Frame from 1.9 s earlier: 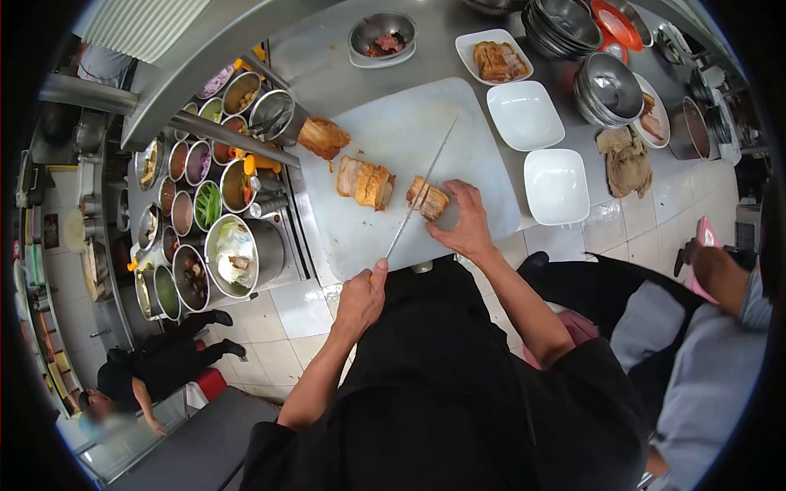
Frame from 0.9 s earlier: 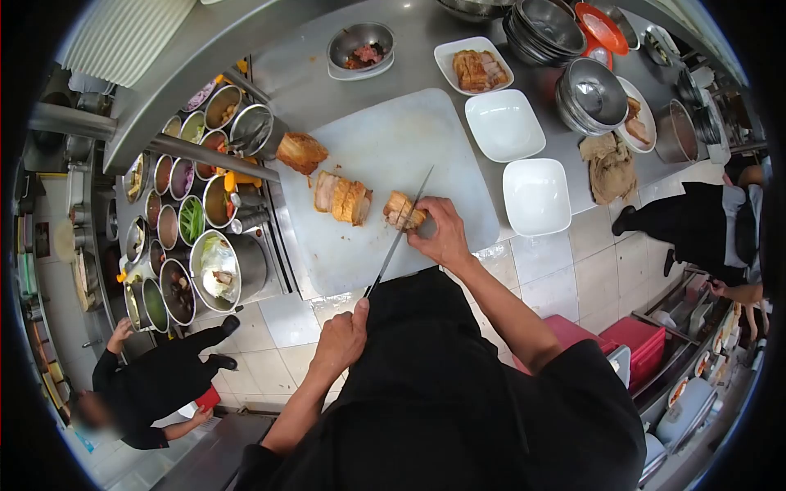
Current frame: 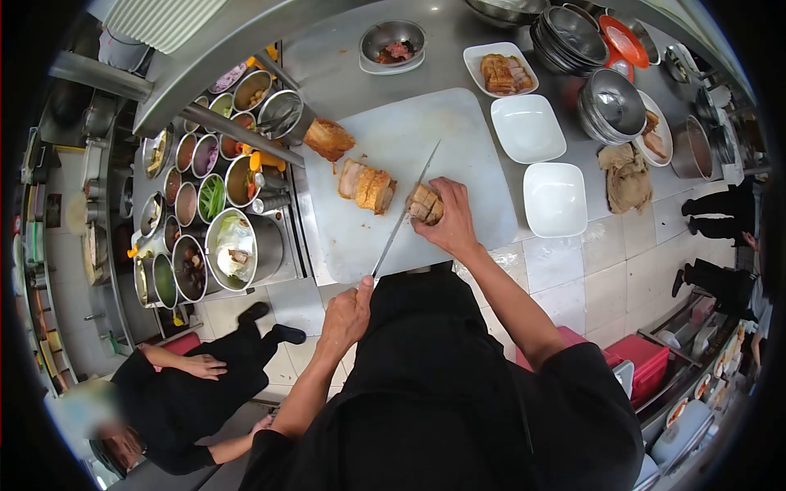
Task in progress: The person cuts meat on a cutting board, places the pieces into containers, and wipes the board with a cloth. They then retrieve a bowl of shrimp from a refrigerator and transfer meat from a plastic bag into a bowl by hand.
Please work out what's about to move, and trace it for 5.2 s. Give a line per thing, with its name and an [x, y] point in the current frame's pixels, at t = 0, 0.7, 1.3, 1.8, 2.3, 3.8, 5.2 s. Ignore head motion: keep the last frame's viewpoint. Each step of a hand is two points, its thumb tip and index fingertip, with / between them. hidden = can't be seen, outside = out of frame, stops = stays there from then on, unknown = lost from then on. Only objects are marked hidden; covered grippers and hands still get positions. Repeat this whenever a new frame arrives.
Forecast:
yellow-handled chef's knife: [394, 232] [387, 246] [396, 238] [394, 242] [389, 240] [345, 267] [389, 244]
pork belly slice: [425, 204] [421, 203] [422, 200] [484, 177] stops
pork belly slice: [384, 194] [384, 194] [384, 194] [384, 194] [384, 194] [385, 195] [402, 217]
left hand: [367, 274]/[361, 305] [356, 289]/[348, 319] [370, 276]/[361, 306] [368, 283]/[357, 309] [360, 285]/[355, 311] [323, 326]/[332, 355] [364, 284]/[355, 307]
right hand: [420, 213]/[433, 181] [419, 208]/[425, 186] [417, 208]/[425, 185] [391, 114]/[405, 80] [445, 144]/[455, 126] [381, 221]/[381, 188] [406, 231]/[412, 206]

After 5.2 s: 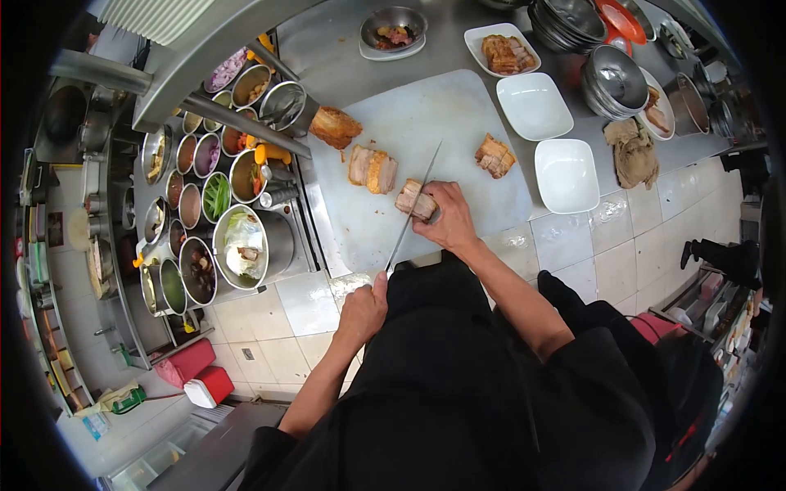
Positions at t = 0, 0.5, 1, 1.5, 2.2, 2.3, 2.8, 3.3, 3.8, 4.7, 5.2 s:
yellow-handled chef's knife: [404, 230] [390, 225] [399, 214] [401, 230] [396, 258] [405, 240] [397, 237] [380, 248] [352, 240] [386, 223] [376, 254]
pork belly slice: [416, 200] [416, 196] [415, 195] [417, 199] [418, 196] [417, 196] [418, 196] [427, 196] [475, 197] stops
pork belly slice: [382, 173] [382, 173] [382, 173] [382, 173] [382, 173] [382, 173] [382, 173] [382, 173] [382, 173] [395, 211] [394, 211]
left hand: [382, 272]/[373, 297] [365, 273]/[360, 304] [382, 259]/[371, 284] [375, 277]/[370, 306] [367, 302]/[357, 332] [378, 287]/[368, 311] [371, 282]/[361, 307] [355, 292]/[345, 319] [327, 294]/[334, 327] [363, 271]/[362, 300] [353, 299]/[349, 325]
right hand: [421, 214]/[426, 188] [414, 206]/[424, 172] [411, 201]/[417, 179] [426, 221]/[438, 184] [431, 215]/[438, 188] [429, 213]/[437, 188] [426, 217]/[438, 183] [429, 215]/[441, 182] [401, 203]/[404, 168] [401, 227]/[406, 194] [399, 224]/[403, 196]

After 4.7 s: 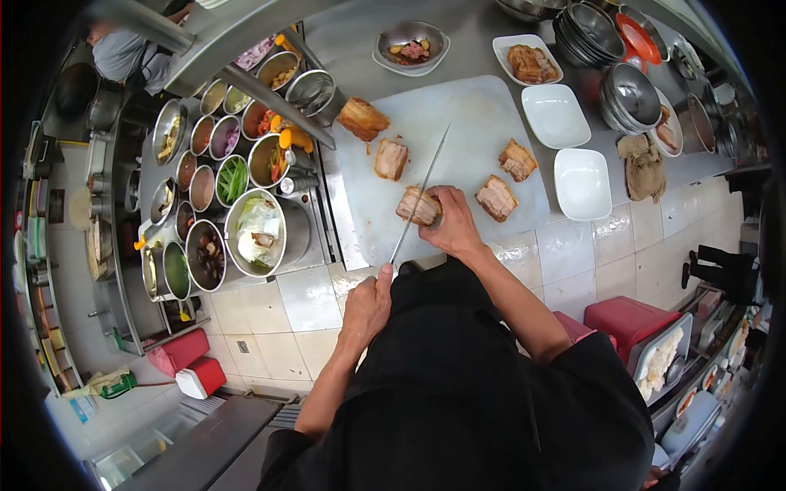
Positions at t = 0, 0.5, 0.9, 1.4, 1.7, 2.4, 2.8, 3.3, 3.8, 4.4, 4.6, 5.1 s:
yellow-handled chef's knife: [410, 217] [397, 248] [403, 224] [394, 230] [400, 218] [410, 211] [410, 238] [421, 215] [349, 231] [345, 247] [341, 252] [383, 231]
pork belly slice: [419, 206] [418, 206] [420, 203] [417, 199] [417, 198] [420, 201] [420, 201] [421, 200] [410, 197] [437, 230] stops
pork belly slice: [391, 160] [391, 160] [391, 160] [391, 160] [391, 160] [391, 160] [391, 160] [391, 160] [391, 160] [378, 161] [386, 167] [399, 182]
left hand: [386, 263]/[380, 294] [373, 292]/[364, 319] [380, 270]/[374, 300] [369, 275]/[364, 307] [379, 259]/[372, 290] [385, 255]/[380, 288] [385, 279]/[375, 307] [396, 255]/[386, 284] [338, 281]/[354, 315] [335, 300]/[351, 330] [332, 304]/[349, 334] [364, 280]/[367, 311]
right hand: [424, 222]/[431, 191] [422, 219]/[429, 192] [422, 220]/[430, 188] [414, 209]/[420, 180] [413, 209]/[419, 182] [427, 228]/[440, 190] [431, 223]/[438, 197] [430, 224]/[439, 194] [399, 208]/[409, 176] [392, 172]/[372, 155] [392, 182]/[378, 160] [407, 199]/[409, 169]

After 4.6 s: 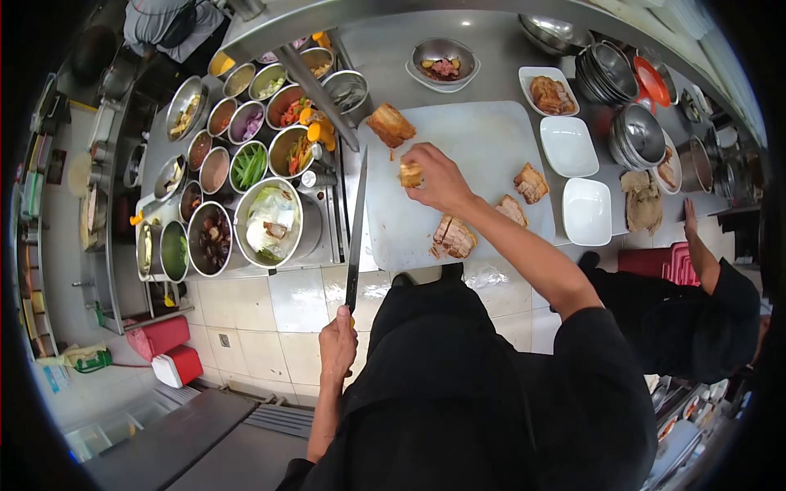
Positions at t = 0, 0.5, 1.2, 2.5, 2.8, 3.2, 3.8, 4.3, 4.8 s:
yellow-handled chef's knife: [355, 252] [399, 237] [410, 207] [399, 202] [407, 226] [399, 248] [415, 213] [335, 280] [328, 299]
pork belly slice: [410, 174] [419, 192] [416, 187] stops
left hand: [342, 302]/[354, 335] [379, 281]/[374, 313] [396, 242]/[389, 275] [384, 234]/[381, 269] [387, 265]/[385, 299] [377, 289]/[374, 324] [401, 248]/[394, 280] [323, 337]/[335, 371] [318, 334]/[320, 371]
right hand: [414, 189]/[405, 167] [425, 207]/[430, 180] [422, 202]/[427, 180] [414, 196]/[420, 170] [432, 212]/[438, 182] [432, 206]/[434, 184] [429, 203]/[433, 179] [411, 196]/[411, 154] [420, 199]/[422, 156]

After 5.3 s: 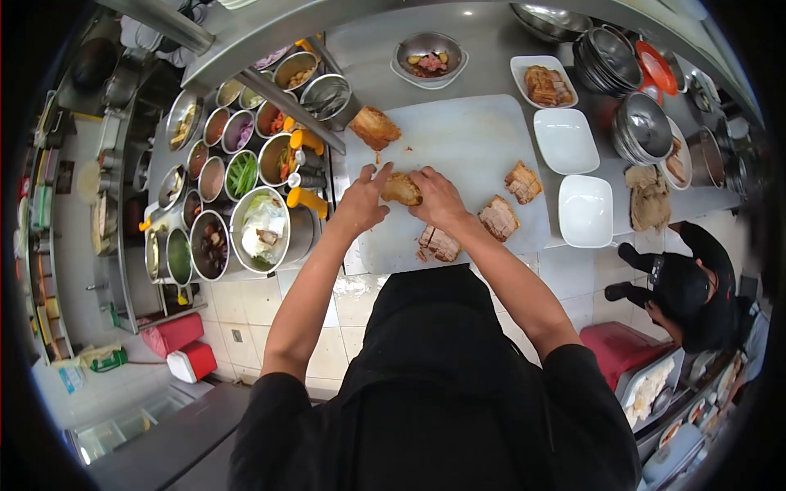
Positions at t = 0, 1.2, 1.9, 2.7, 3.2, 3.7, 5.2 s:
pork belly slice: [523, 183] [523, 183] [523, 183] [525, 180] [567, 144] hidden hidden
pork belly slice: [499, 218] [499, 218] [502, 219] [529, 181] [571, 142] hidden hidden
pork belly slice: [438, 243] [443, 242] [498, 220] [525, 185] [567, 144] hidden hidden
pork belly slice: [400, 189] [451, 231] [502, 213] [525, 181] [568, 142] [570, 149] [570, 149]
brown wiping cloth: [648, 201] [648, 201] [648, 201] [648, 201] [648, 201] [653, 201] [346, 279]
left hand: [386, 202]/[385, 174] [440, 234]/[443, 224] [493, 211]/[493, 198] [517, 182]/[514, 164] [566, 158]/[572, 114] [527, 174]/[524, 141] [340, 344]/[339, 340]
right hand: [417, 206]/[413, 176] [458, 246]/[474, 238] [509, 224]/[515, 223] [528, 195]/[546, 183] [569, 161]/[576, 123] [650, 195]/[664, 190] [335, 277]/[329, 260]

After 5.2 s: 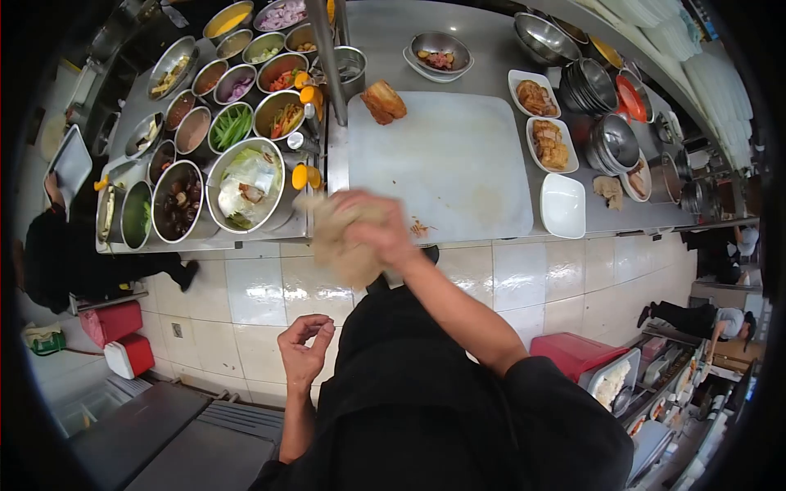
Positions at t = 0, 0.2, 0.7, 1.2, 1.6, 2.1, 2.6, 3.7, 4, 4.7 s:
yellow-handled chef's knife: [309, 177] [309, 177] [309, 177] [309, 177] [311, 175] [297, 187] [320, 235] [388, 202] [443, 182] [445, 187]
browned pork belly chunk: [383, 102] [383, 102] [383, 102] [383, 102] [383, 102] [375, 99] [442, 150] [434, 194] stops
brown wiping cloth: [348, 239] [472, 170] [323, 261] [591, 228] [610, 207] [607, 214] stops
left hand: [329, 320]/[326, 316] [328, 321]/[326, 320] [337, 289]/[335, 287] [298, 192]/[272, 176] [312, 163]/[302, 166] [251, 188]/[240, 198] [232, 307]/[236, 303] [385, 271]/[377, 276] [419, 244]/[404, 264] [419, 226]/[410, 249]
right hand: [346, 230]/[341, 210] [471, 151]/[470, 137] [320, 269]/[317, 252] [604, 214]/[617, 211] [580, 166]/[605, 161] [368, 113]/[384, 79] [452, 160]/[441, 129] [433, 217]/[450, 182] [440, 219]/[457, 191] [445, 217]/[458, 193]

